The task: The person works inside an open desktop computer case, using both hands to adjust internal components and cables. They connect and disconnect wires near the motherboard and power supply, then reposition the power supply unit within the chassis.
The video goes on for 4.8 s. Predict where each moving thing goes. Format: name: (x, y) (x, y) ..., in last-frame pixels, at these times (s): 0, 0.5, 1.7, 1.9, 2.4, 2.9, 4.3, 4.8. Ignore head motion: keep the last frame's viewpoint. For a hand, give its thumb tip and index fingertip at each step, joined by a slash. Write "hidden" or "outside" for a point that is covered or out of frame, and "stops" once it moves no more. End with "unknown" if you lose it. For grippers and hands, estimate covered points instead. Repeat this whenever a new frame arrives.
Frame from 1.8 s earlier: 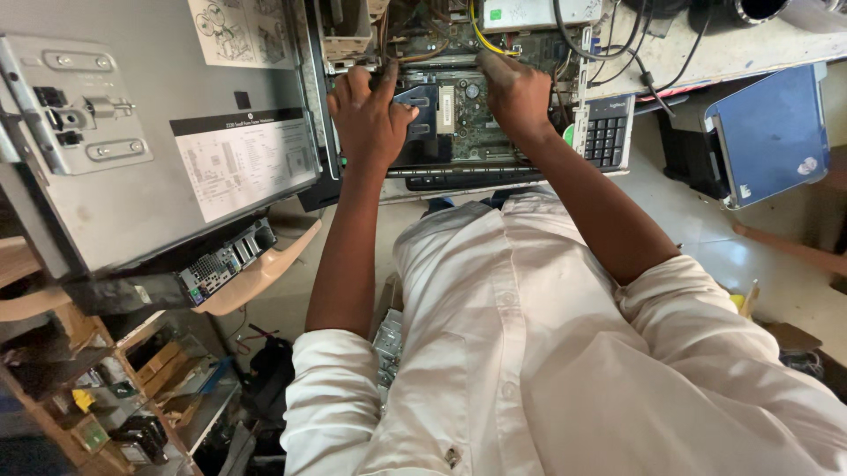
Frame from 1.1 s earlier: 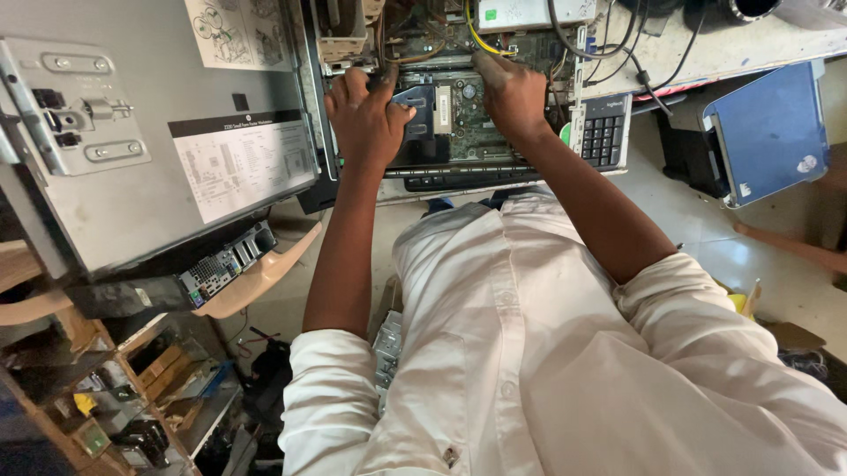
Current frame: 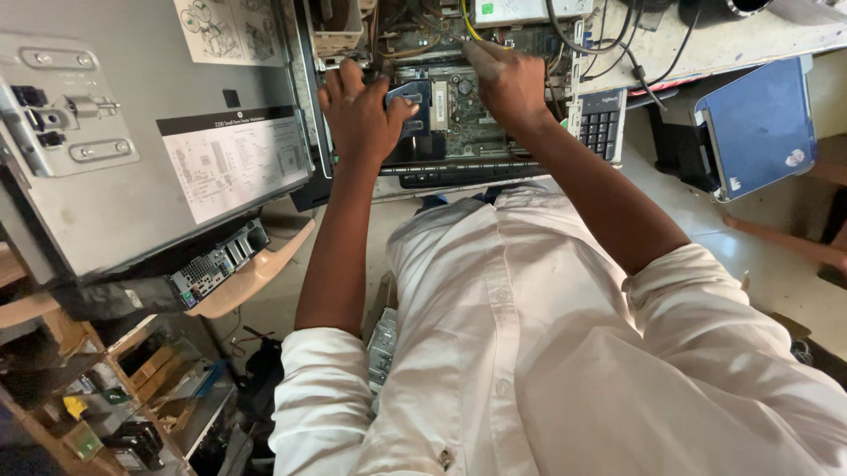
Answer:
left hand: (403, 98)/(383, 89) (404, 98)/(383, 58) (400, 96)/(380, 59) (401, 96)/(380, 58) (401, 97)/(380, 60) (401, 95)/(382, 61) (399, 94)/(385, 67) (403, 94)/(382, 73)

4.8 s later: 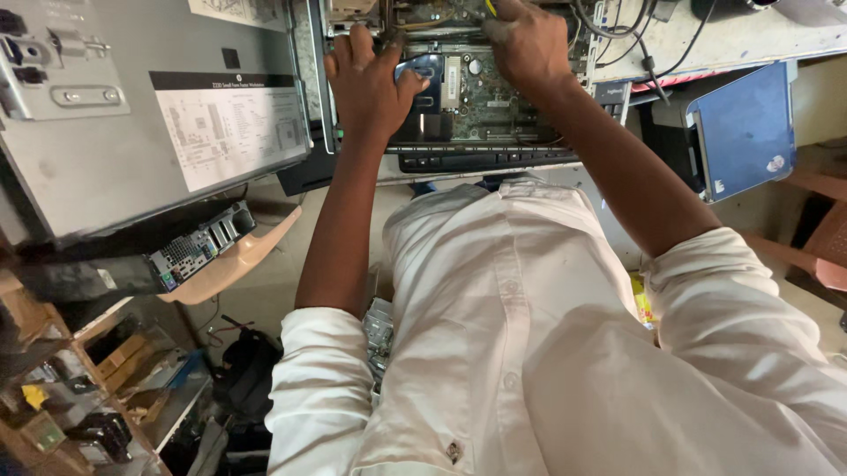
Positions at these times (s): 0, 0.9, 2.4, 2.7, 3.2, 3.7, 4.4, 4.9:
left hand: (417, 73)/(397, 48) (412, 72)/(397, 48) (401, 72)/(385, 59) stops
right hand: (502, 26)/(490, 34) (490, 36)/(488, 41) (426, 29)/(419, 18) (422, 49)/(413, 21) (421, 44)/(414, 7) (419, 39)/(405, 14) (424, 44)/(417, 29) (412, 33)/(416, 21)

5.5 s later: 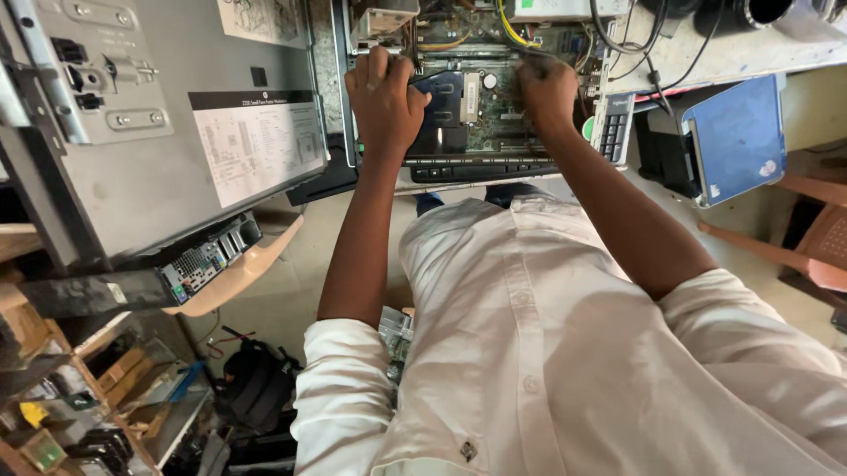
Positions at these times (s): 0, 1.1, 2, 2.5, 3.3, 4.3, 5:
left hand: (416, 88)/(406, 80) (420, 91)/(412, 82) (424, 86)/(414, 78) (427, 87)/(407, 82) (441, 86)/(426, 65) outside outside
right hand: (514, 68)/(520, 69) (504, 52)/(514, 59) (510, 49)/(519, 51) (656, 88)/(655, 87) outside outside outside

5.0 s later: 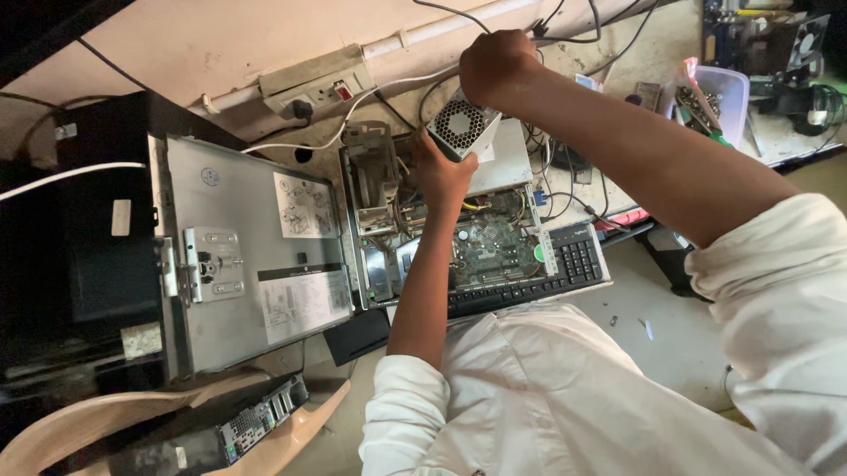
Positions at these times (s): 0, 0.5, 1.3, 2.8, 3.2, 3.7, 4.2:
left hand: (471, 153)/(425, 124) (471, 153)/(424, 124) (466, 149)/(420, 121) (366, 238)/(367, 244) (368, 238)/(370, 244) (368, 237)/(368, 237) (368, 236)/(367, 236)
right hand: (481, 83)/(488, 75) (488, 93)/(493, 82) (481, 92)/(491, 82) (542, 168)/(540, 168) stops

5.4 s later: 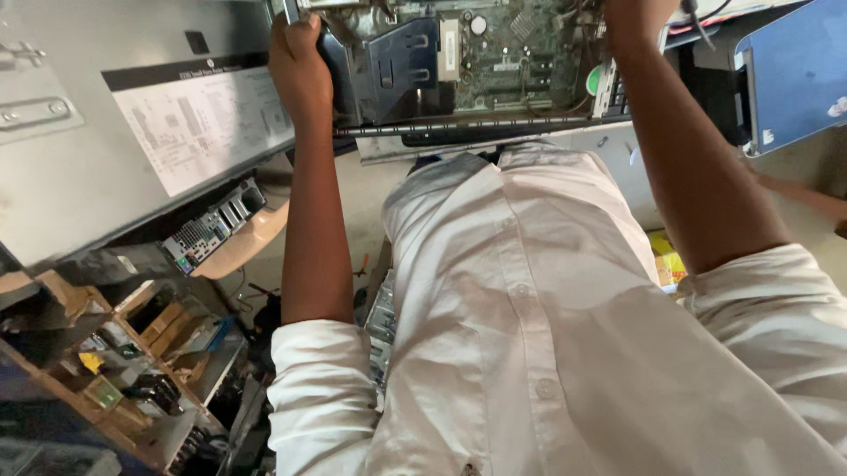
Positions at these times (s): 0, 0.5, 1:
open desktop computer case: (453, 33) (462, 50) (447, 20)

